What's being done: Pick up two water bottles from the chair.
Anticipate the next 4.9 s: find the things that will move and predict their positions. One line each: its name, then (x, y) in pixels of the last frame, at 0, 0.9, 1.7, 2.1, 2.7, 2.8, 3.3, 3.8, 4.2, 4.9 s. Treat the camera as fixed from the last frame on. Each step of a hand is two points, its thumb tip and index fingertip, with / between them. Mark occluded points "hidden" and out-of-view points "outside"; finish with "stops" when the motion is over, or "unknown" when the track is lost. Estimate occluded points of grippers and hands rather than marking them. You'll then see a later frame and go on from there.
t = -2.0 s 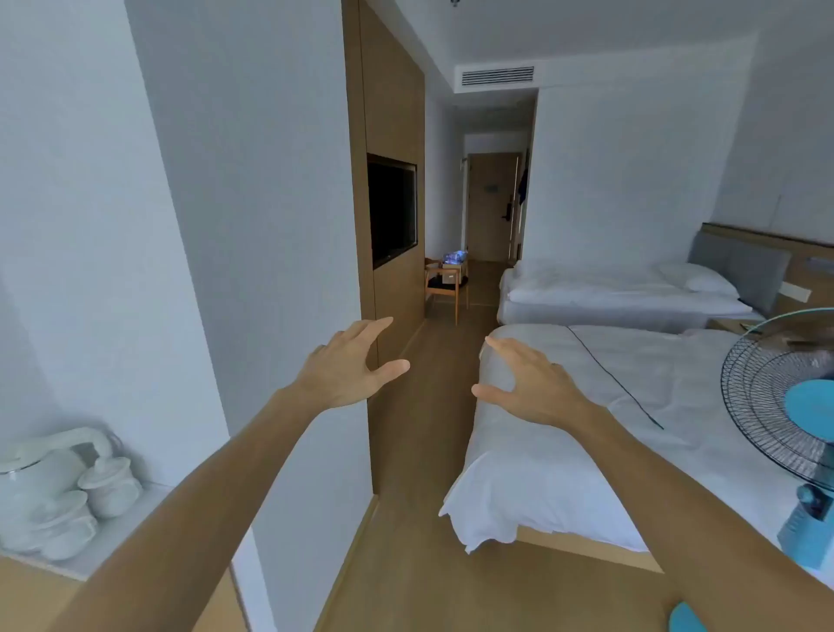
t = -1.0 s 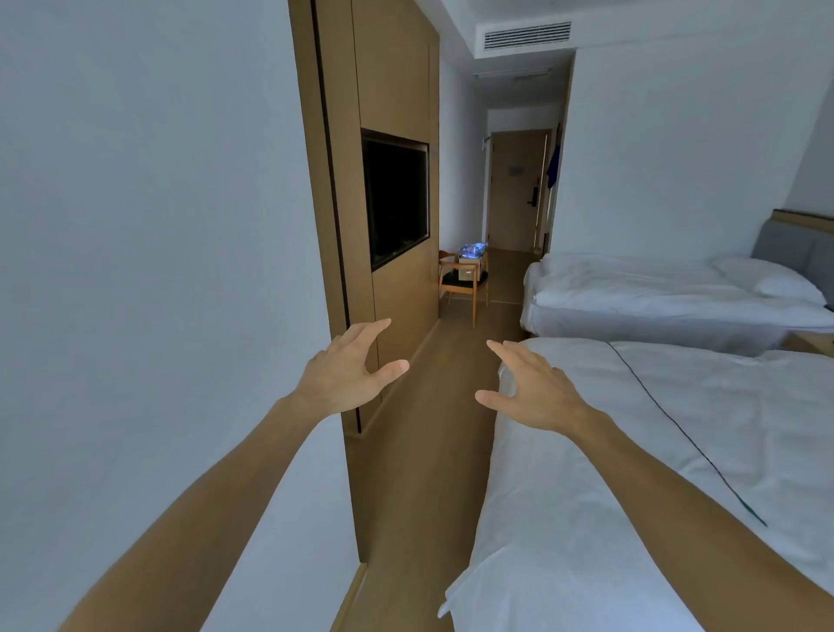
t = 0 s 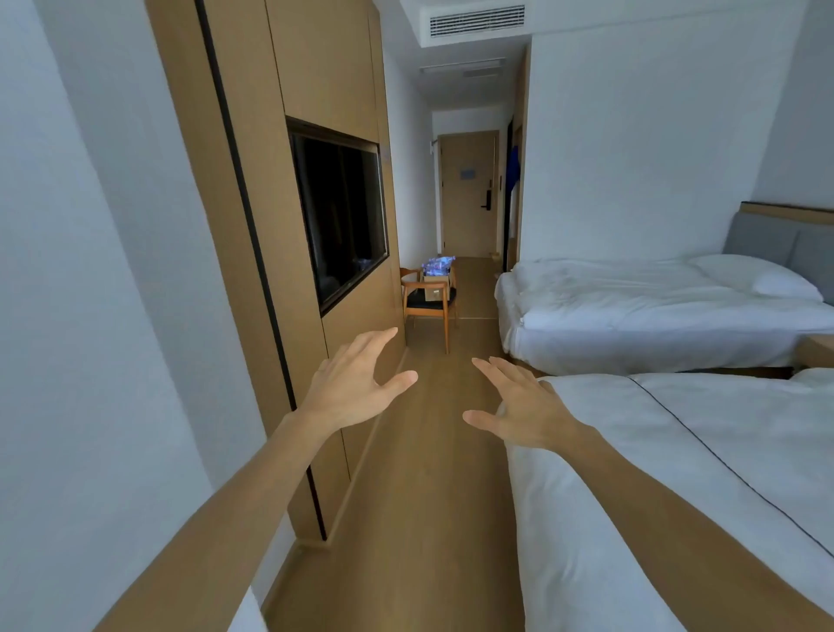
left hand: (416, 369)/(396, 323) (411, 274)/(402, 256) (427, 243)/(422, 232) (433, 234)/(428, 224) (430, 225)/(426, 218) (431, 225)/(427, 218) (436, 223)/(431, 221) (433, 229)/(430, 225) (435, 234)/(432, 232) (429, 249)/(426, 250)
right hand: (465, 411)/(475, 357) (439, 297)/(446, 274) (446, 258)/(450, 243) (451, 247)/(455, 233) (445, 238)/(449, 226) (445, 237)/(449, 226) (446, 235)/(449, 226) (443, 237)/(445, 231) (445, 242)/(447, 239) (448, 255)/(450, 261)

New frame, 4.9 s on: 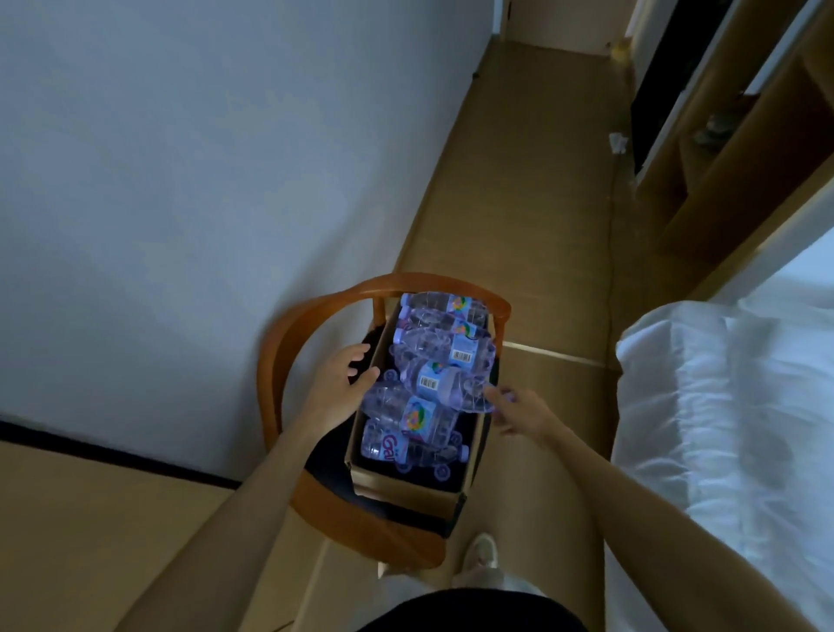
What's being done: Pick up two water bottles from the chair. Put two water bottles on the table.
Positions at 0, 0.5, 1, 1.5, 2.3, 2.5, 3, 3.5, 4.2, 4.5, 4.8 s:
clear water bottle with purple cap: (408, 412) (408, 412) (411, 416) (424, 420) (353, 339) (319, 322) (172, 453) outside hidden hidden hidden
clear water bottle with purple cap: (450, 386) (450, 386) (448, 385) (439, 377) (396, 288) (371, 262) (270, 314) outside hidden hidden hidden
left hand: (376, 367)/(367, 347) (357, 391)/(344, 383) (367, 382)/(364, 402) (390, 381)/(383, 389) (350, 307)/(336, 307) (314, 279)/(304, 283) (74, 388)/(70, 404) unknown
right hand: (482, 387)/(489, 400) (490, 385)/(486, 402) (484, 383)/(494, 395) (468, 377)/(481, 379) (419, 246)/(424, 255) (388, 207)/(393, 216) (254, 231)/(262, 238) outside unknown

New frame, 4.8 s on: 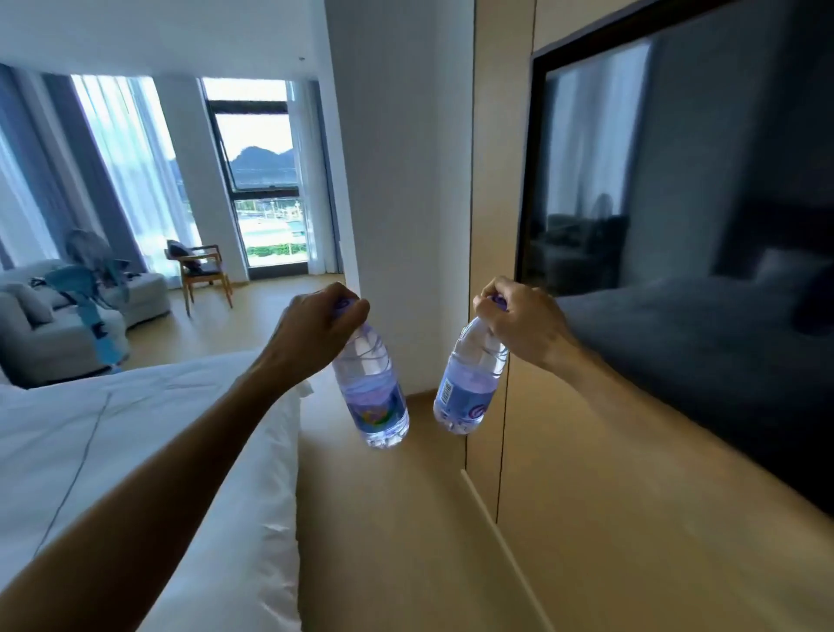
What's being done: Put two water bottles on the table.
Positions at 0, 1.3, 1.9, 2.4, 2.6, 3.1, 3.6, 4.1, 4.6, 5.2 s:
clear water bottle with purple cap: (369, 382) (271, 261) (277, 238) (267, 228) (265, 224) (270, 219) (270, 220) (273, 214) (287, 211) (300, 209)
clear water bottle with purple cap: (470, 373) (314, 258) (307, 241) (292, 232) (290, 226) (292, 223) (291, 221) (291, 215) (302, 213) (314, 211)
left hand: (363, 300)/(357, 304) (266, 226)/(262, 229) (269, 213)/(267, 216) (263, 208)/(262, 211) (262, 205)/(260, 209) (266, 204)/(265, 207) (267, 205)/(266, 209) (272, 203)/(270, 205) (285, 201)/(284, 203) (300, 200)/(300, 202)
right hand: (479, 297)/(481, 307) (313, 219)/(316, 224) (305, 213)/(308, 216) (291, 208)/(294, 211) (290, 204)/(293, 206) (289, 205)/(291, 207) (287, 205)/(290, 207) (290, 202)/(292, 204) (300, 202)/(302, 203) (314, 201)/(315, 203)

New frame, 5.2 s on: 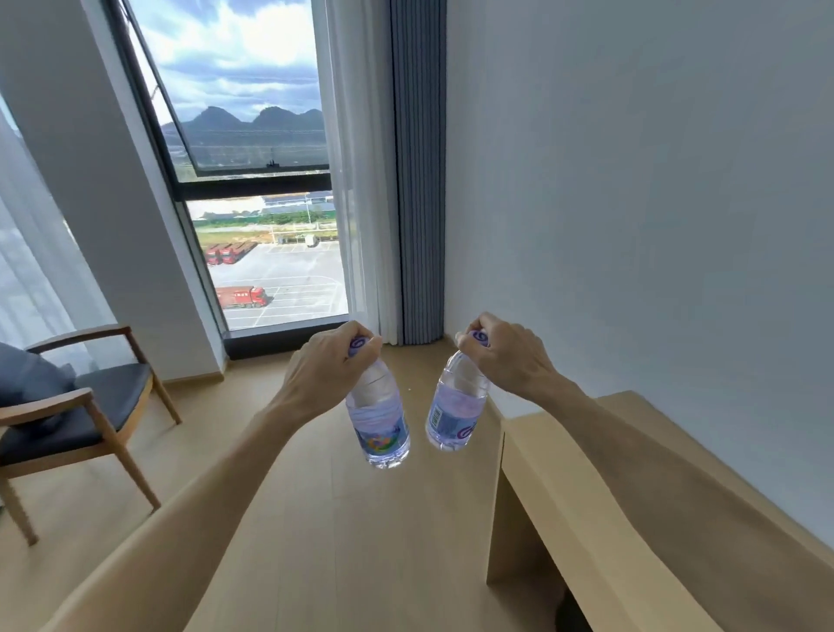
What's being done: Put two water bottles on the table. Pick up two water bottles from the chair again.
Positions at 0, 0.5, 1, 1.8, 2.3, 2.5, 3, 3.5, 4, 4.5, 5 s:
clear water bottle with purple cap: (377, 409) (485, 334) (602, 341) (660, 369) (668, 381) (670, 386) (672, 398) (673, 367) (673, 367) hidden hidden
clear water bottle with purple cap: (459, 397) (555, 353) (659, 363) (693, 382) (693, 387) (696, 391) (701, 411) (699, 396) (699, 396) hidden hidden
left hand: (376, 337)/(371, 348) (491, 292)/(490, 301) (613, 307)/(609, 313) (678, 352)/(676, 357) (690, 371)/(693, 368) (672, 384)/(677, 371) (660, 404)/(668, 400) (673, 361)/(681, 357) (820, 368)/(831, 366) unknown
right hand: (461, 334)/(472, 342) (573, 308)/(581, 318) (679, 329)/(686, 338) (709, 369)/(712, 374) (703, 380)/(715, 377) (697, 399)/(729, 395) (688, 429)/(698, 432) (716, 408)/(741, 416) outside unknown

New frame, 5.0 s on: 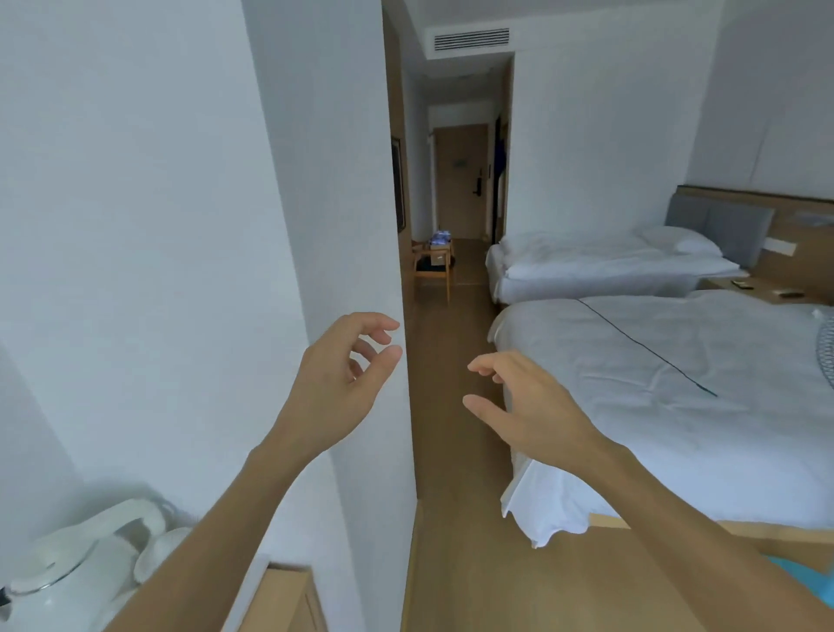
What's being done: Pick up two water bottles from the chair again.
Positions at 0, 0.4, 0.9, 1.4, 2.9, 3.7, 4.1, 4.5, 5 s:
left hand: (396, 346)/(398, 326) (468, 267)/(470, 257) (479, 236)/(480, 230) (469, 214)/(470, 210) (453, 199)/(453, 195) (440, 198)/(440, 195) stops
right hand: (466, 397)/(468, 367) (509, 311)/(511, 294) (504, 266)/(505, 257) (491, 242)/(490, 235) (466, 212)/(466, 209) (452, 207)/(453, 205) stops

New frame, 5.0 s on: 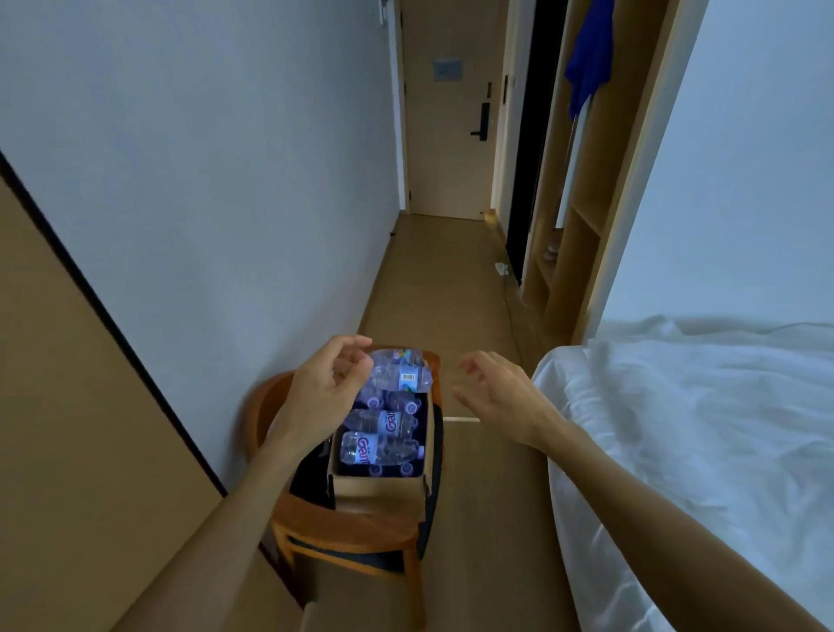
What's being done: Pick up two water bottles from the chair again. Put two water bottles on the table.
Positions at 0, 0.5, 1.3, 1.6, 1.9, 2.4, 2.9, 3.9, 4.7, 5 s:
clear water bottle with purple cap: (396, 378) (396, 378) (396, 378) (399, 380) (403, 389) (409, 383) (407, 367) (428, 359) hidden hidden
clear water bottle with purple cap: hidden (396, 364) (396, 364) (396, 364) (396, 364) (397, 363) (396, 373) (377, 341) outside hidden
left hand: (370, 358)/(372, 344) (403, 290)/(404, 281) (352, 337)/(353, 338) (358, 359)/(358, 371) (365, 361)/(363, 381) (375, 358)/(374, 368) (381, 349)/(382, 358) (388, 352)/(394, 356) unknown
right hand: (449, 386)/(454, 371) (461, 306)/(458, 296) (398, 303)/(393, 302) (381, 314)/(377, 314) (368, 329)/(366, 332) (358, 351)/(356, 355) (362, 369)/(365, 369) (320, 341)/(318, 333) unknown

